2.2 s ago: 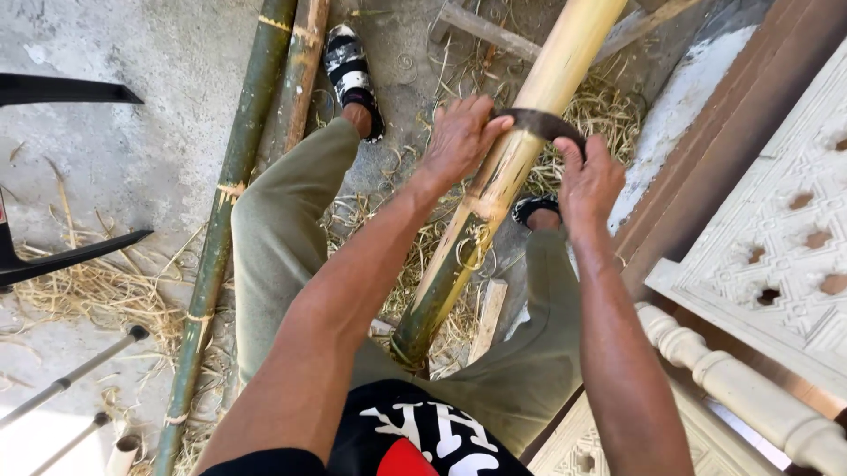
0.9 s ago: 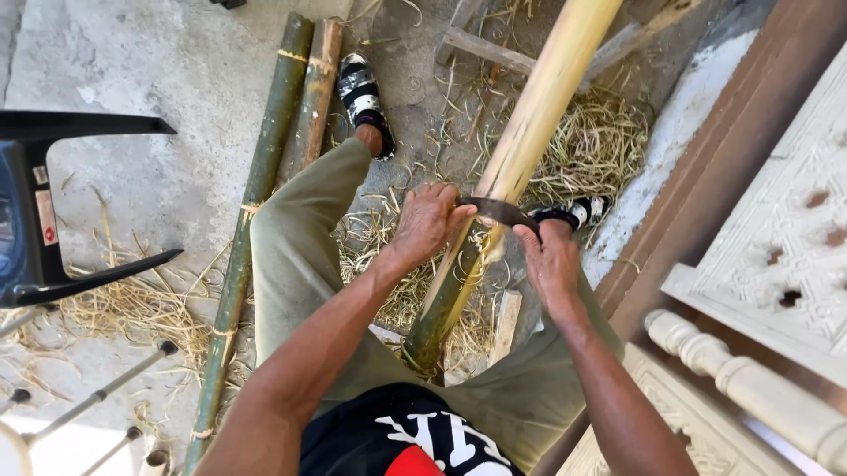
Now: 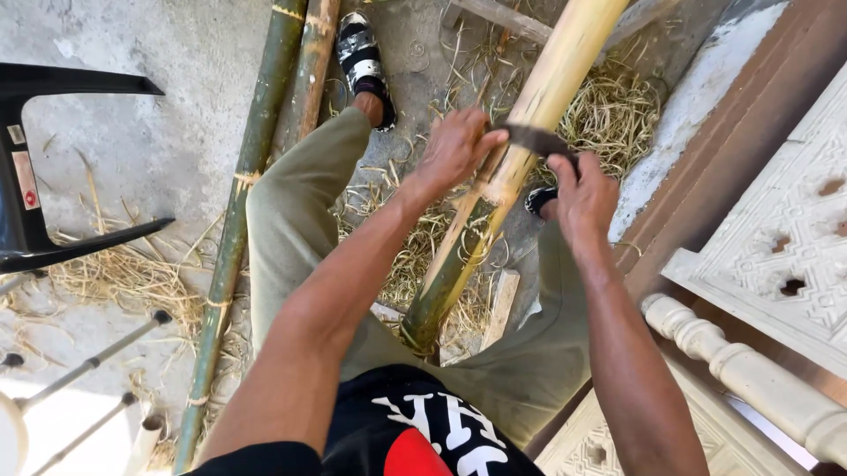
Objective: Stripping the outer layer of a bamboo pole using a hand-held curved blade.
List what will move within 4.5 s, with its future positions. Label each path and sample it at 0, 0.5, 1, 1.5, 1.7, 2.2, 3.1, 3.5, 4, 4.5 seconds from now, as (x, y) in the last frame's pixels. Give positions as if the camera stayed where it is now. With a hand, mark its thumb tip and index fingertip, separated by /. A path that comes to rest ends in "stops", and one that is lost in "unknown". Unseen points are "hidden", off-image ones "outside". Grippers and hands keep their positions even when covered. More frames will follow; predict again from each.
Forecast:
curved blade: (535, 139) (533, 137) (507, 185) (489, 224) (521, 170) (482, 226) (303, 205) (306, 218) (336, 208) (530, 124)
partly stripped bamboo pole: (510, 167) (510, 167) (510, 167) (510, 167) (510, 167) (510, 167) (512, 161) (503, 162) (515, 147) (515, 147)
left hand: (503, 145)/(483, 148) (503, 142)/(486, 146) (482, 177)/(462, 181) (464, 213)/(440, 217) (492, 173)/(468, 170) (455, 216)/(431, 218) (277, 276)/(296, 285) (274, 283)/(281, 296) (312, 260)/(309, 270) (502, 127)/(475, 133)
right hand: (550, 167)/(560, 185) (549, 162)/(555, 180) (531, 205)/(532, 217) (512, 233)/(516, 247) (533, 189)/(539, 200) (500, 231)/(503, 243) (422, 260)/(465, 256) (428, 269)/(451, 249) (487, 245)/(496, 239) (547, 136)/(558, 133)

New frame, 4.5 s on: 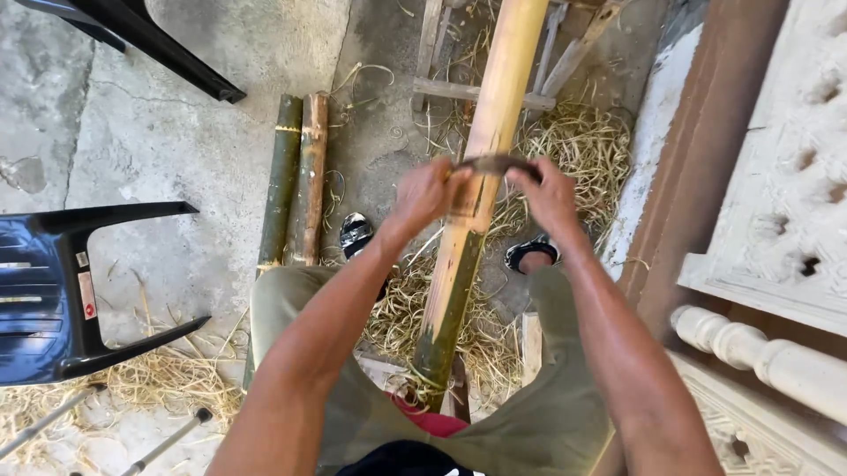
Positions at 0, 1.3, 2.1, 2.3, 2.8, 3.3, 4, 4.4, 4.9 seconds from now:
curved blade: (495, 164) (516, 106) (507, 140) (510, 118) (486, 200) (484, 221) (454, 323) (486, 211) (454, 339)
left hand: (468, 172)/(448, 182) (489, 112)/(469, 115) (478, 144)/(458, 147) (482, 125)/(463, 130) (460, 209)/(438, 217) (457, 230)/(438, 235) (435, 318)/(415, 315) (459, 218)/(441, 214) (434, 334)/(417, 326)
right hand: (513, 172)/(526, 167) (528, 121)/(541, 132) (524, 164)/(535, 177) (528, 133)/(547, 143) (504, 221)/(510, 233) (500, 231)/(509, 238) (480, 326)/(479, 331) (500, 224)/(508, 234) (475, 346)/(480, 352)

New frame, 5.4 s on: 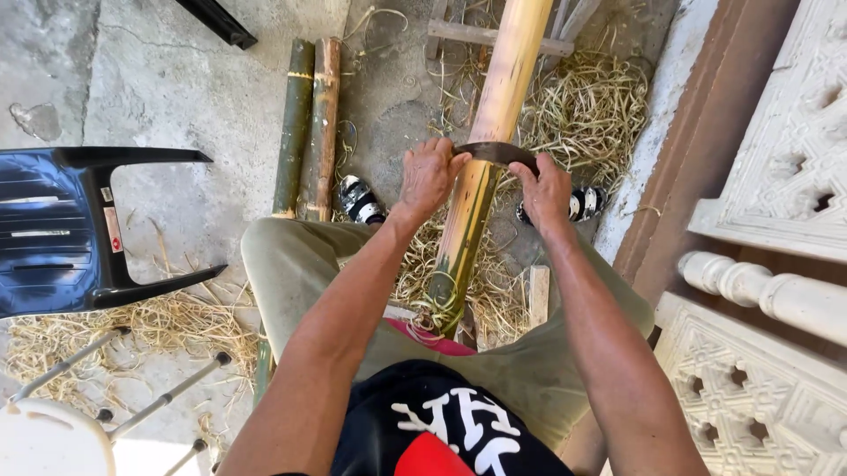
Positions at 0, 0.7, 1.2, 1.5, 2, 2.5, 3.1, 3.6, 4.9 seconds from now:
curved blade: (495, 152) (472, 224) (486, 182) (449, 294) (488, 148) (452, 282) (494, 156) (451, 295) (472, 203)
left hand: (469, 156)/(450, 155) (444, 225)/(428, 218) (458, 186)/(442, 187) (429, 285)/(412, 278) (458, 156)/(443, 162) (427, 274)/(407, 273) (473, 164)/(452, 161) (437, 286)/(417, 283) (453, 211)/(432, 210)
right hand: (511, 163)/(525, 173) (486, 239)/(495, 250) (504, 196)/(517, 210) (473, 302)/(484, 313) (505, 161)/(522, 171) (471, 289)/(484, 301) (505, 167)/(518, 176) (465, 296)/(474, 308) (485, 217)/(490, 222)

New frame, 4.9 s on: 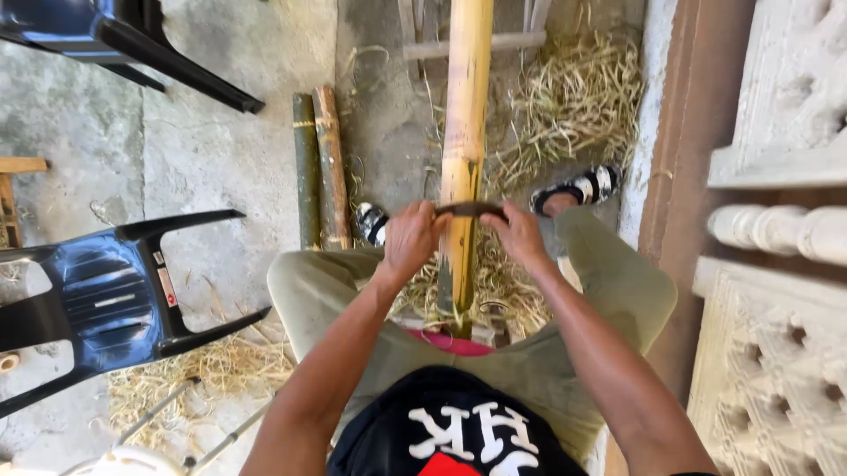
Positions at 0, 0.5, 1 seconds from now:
curved blade: (468, 209) (468, 236) (476, 158)
left hand: (449, 218)/(430, 222) (453, 244)/(436, 245) (454, 171)/(436, 177)
right hand: (485, 219)/(493, 225) (490, 246)/(493, 247) (490, 171)/(499, 176)

